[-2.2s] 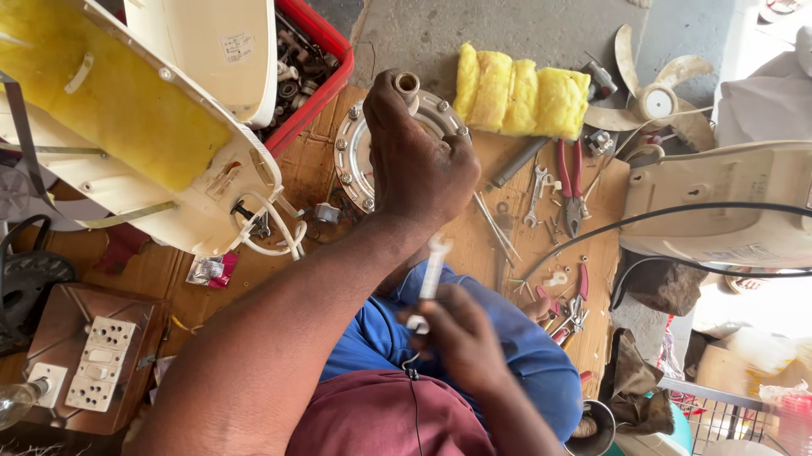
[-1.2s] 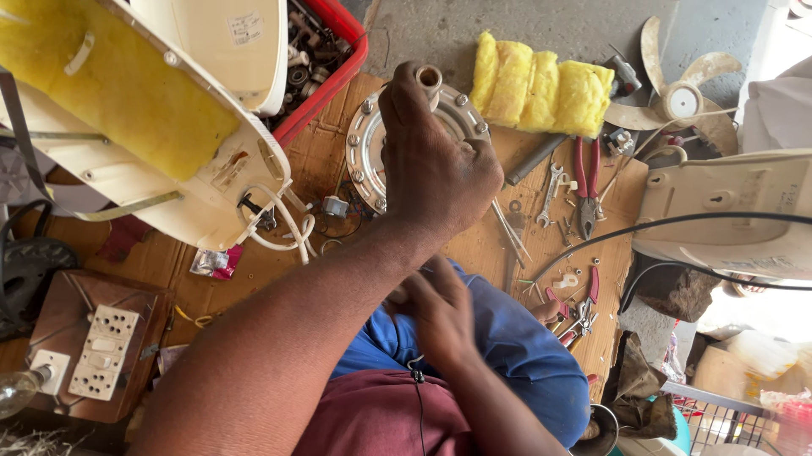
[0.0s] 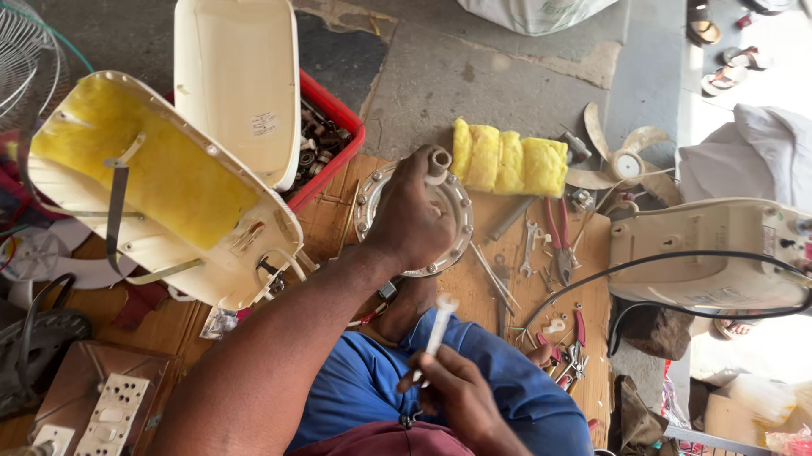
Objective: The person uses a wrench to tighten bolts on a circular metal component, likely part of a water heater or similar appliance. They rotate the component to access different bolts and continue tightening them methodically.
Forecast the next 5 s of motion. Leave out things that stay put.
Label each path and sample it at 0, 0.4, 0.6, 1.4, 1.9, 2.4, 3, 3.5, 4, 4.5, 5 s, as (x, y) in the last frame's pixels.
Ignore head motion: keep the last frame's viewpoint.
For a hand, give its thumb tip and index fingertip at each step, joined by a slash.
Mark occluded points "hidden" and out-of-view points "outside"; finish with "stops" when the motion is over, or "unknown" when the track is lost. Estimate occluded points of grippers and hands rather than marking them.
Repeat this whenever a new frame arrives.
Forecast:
silver open-ended wrench: (433, 342) (403, 301) (392, 294) (411, 324) (412, 318) (420, 321) (444, 339) hidden hidden hidden (512, 305)
round bolted metal heater tank with pipes: (414, 218) (408, 215) (406, 217) (405, 227) (407, 226) (404, 225) (398, 230) (394, 231) (401, 227) stops
left hand: (441, 208)/(434, 150) (439, 205)/(430, 147) (440, 210)/(425, 147) (444, 227)/(428, 158) (441, 226)/(427, 156) (436, 223)/(424, 154) (444, 239)/(428, 183) (412, 242)/(420, 170) (445, 240)/(444, 175) (444, 237)/(446, 171) (429, 221)/(437, 160)
right hand: (430, 357)/(418, 368) (390, 309)/(376, 314) (378, 297)/(366, 300) (394, 332)/(381, 336) (400, 332)/(386, 330) (414, 328)/(405, 334) (449, 362)/(438, 356) (434, 351)/(417, 343) (341, 327)/(342, 327) (340, 327)/(334, 315) (490, 334)/(488, 320)

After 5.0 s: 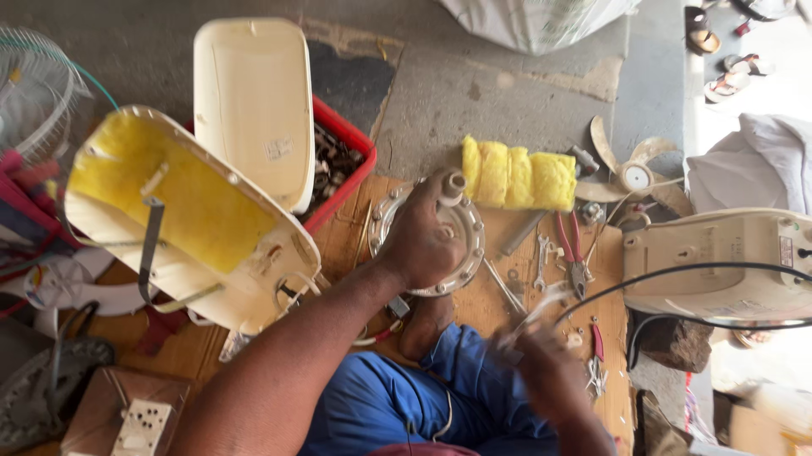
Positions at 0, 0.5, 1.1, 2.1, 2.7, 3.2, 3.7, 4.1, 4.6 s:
silver open-ended wrench: (533, 314) (428, 323) (414, 310) (496, 305) (555, 235) (449, 351) (429, 328) (478, 329) (480, 227)
left hand: (452, 233)/(458, 176) (447, 228)/(446, 169) (455, 233)/(449, 176) (451, 256)/(452, 183) (467, 241)/(459, 187) (468, 229)/(446, 173) (465, 225)/(442, 171) (467, 233)/(443, 172) (457, 246)/(446, 176)
right hand: (513, 344)/(510, 330) (429, 329)/(412, 333) (408, 309)/(399, 312) (517, 296)/(507, 291) (603, 228)/(603, 240) (446, 366)/(436, 374) (424, 338)/(413, 337) (486, 347)/(479, 344) (475, 234)/(476, 219)

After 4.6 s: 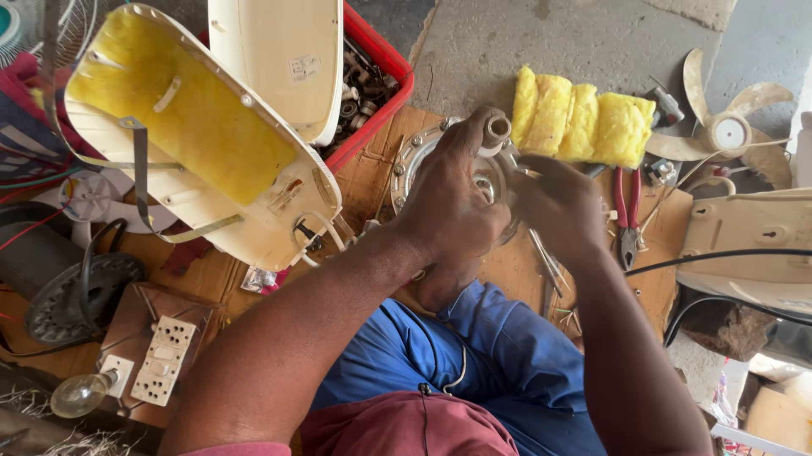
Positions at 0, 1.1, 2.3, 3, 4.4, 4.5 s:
silver open-ended wrench: (525, 175) (464, 273) (456, 270) (489, 190) (575, 258) (631, 265)
left hand: (496, 196)/(495, 109) (501, 175)/(472, 106) (494, 177)/(469, 107) (477, 193)/(484, 117) (481, 184)/(487, 111) (479, 183)/(491, 114)
right hand: (518, 182)/(522, 165) (456, 280)/(441, 279) (446, 279)/(434, 271) (503, 188)/(498, 181) (598, 266)/(577, 249) (627, 276)/(596, 264)

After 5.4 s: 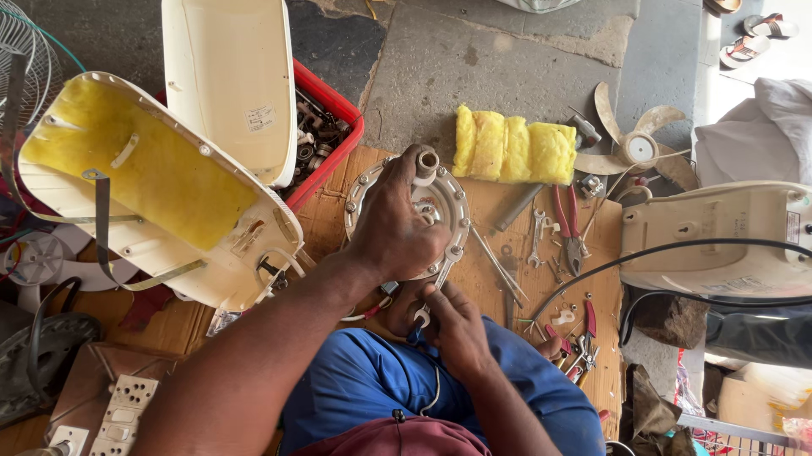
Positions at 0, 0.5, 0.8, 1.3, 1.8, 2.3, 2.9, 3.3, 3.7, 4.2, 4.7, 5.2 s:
silver open-ended wrench: (436, 286) (430, 301) (479, 296) (442, 229) (444, 216) (468, 202) (497, 186) (476, 320) (424, 300) (407, 282) (444, 295) (479, 251)
left hand: (438, 215)/(428, 154) (427, 232)/(427, 169) (428, 234)/(435, 168) (425, 231)/(434, 169) (449, 192)/(426, 141) (456, 163)/(422, 133) (457, 180)/(446, 154) (451, 193)/(440, 137) (440, 194)/(433, 138) (441, 199)/(432, 139) (436, 201)/(428, 141) (410, 212)/(429, 153)
right hand: (431, 288)/(416, 294) (431, 304)/(416, 316) (501, 293)/(486, 294) (424, 205)/(430, 196) (442, 188)/(440, 184) (451, 214)/(444, 206) (513, 174)/(506, 174) (493, 342)/(483, 320) (417, 316)/(416, 310) (395, 292)/(398, 286) (442, 306)/(438, 298) (483, 251)/(489, 222)

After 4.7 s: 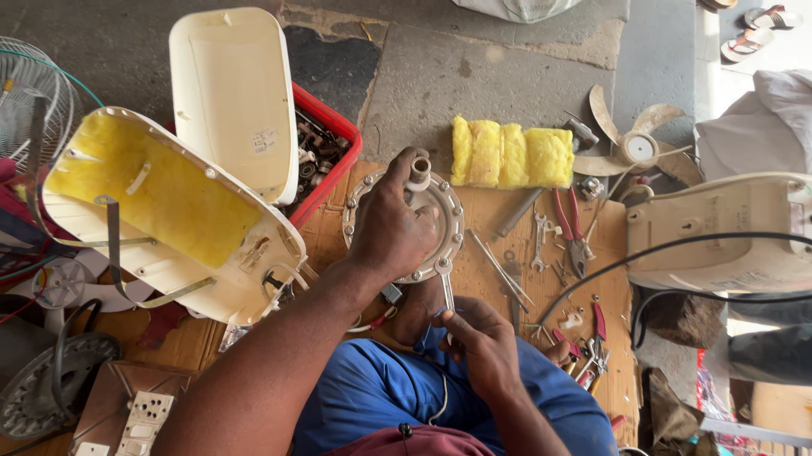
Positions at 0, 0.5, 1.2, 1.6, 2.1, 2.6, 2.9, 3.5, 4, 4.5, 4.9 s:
silver open-ended wrench: (449, 301) (481, 256) (432, 244) (486, 279) (539, 314) (408, 318) (402, 311) (456, 307) (476, 302) (439, 239) (444, 234)
left hand: (433, 208)/(422, 151) (407, 220)/(422, 162) (427, 203)/(424, 168) (439, 193)/(431, 166) (426, 167)/(425, 152) (423, 173)/(419, 156) (427, 176)/(421, 157) (441, 215)/(433, 165) (439, 214)/(430, 156) (454, 203)/(440, 167) (449, 185)/(436, 162)
right hand: (447, 312)/(444, 304) (484, 255)/(490, 227) (422, 248)/(426, 231) (450, 299)/(449, 265) (545, 341)/(541, 329) (398, 343)/(398, 335) (388, 329)/(389, 323) (462, 319)/(466, 318) (486, 309)/(486, 311) (440, 216)/(436, 192) (450, 208)/(450, 201)

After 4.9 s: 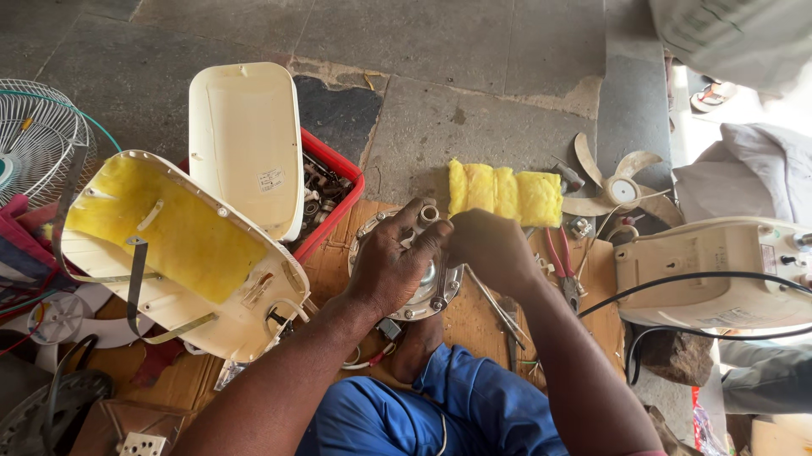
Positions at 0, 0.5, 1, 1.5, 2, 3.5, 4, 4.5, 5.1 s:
silver open-ended wrench: (441, 271) (441, 266) (426, 268) (443, 263) hidden (441, 322) (464, 322) (470, 325) (498, 278)
left hand: (448, 227)/(435, 205) (432, 218)/(426, 200) (435, 220)/(427, 196) (437, 222)/(429, 198) (445, 238)/(434, 202) (416, 241)/(427, 188) (412, 245)/(428, 195) (419, 252)/(431, 201) (429, 235)/(405, 190)
right hand: (448, 247)/(448, 240) (449, 232)/(453, 223) (475, 203)/(475, 189) (446, 259)/(451, 264) (458, 256)/(459, 251) (439, 332)/(431, 333) (466, 325)/(458, 345) (469, 329)/(469, 343) (520, 271)/(510, 277)

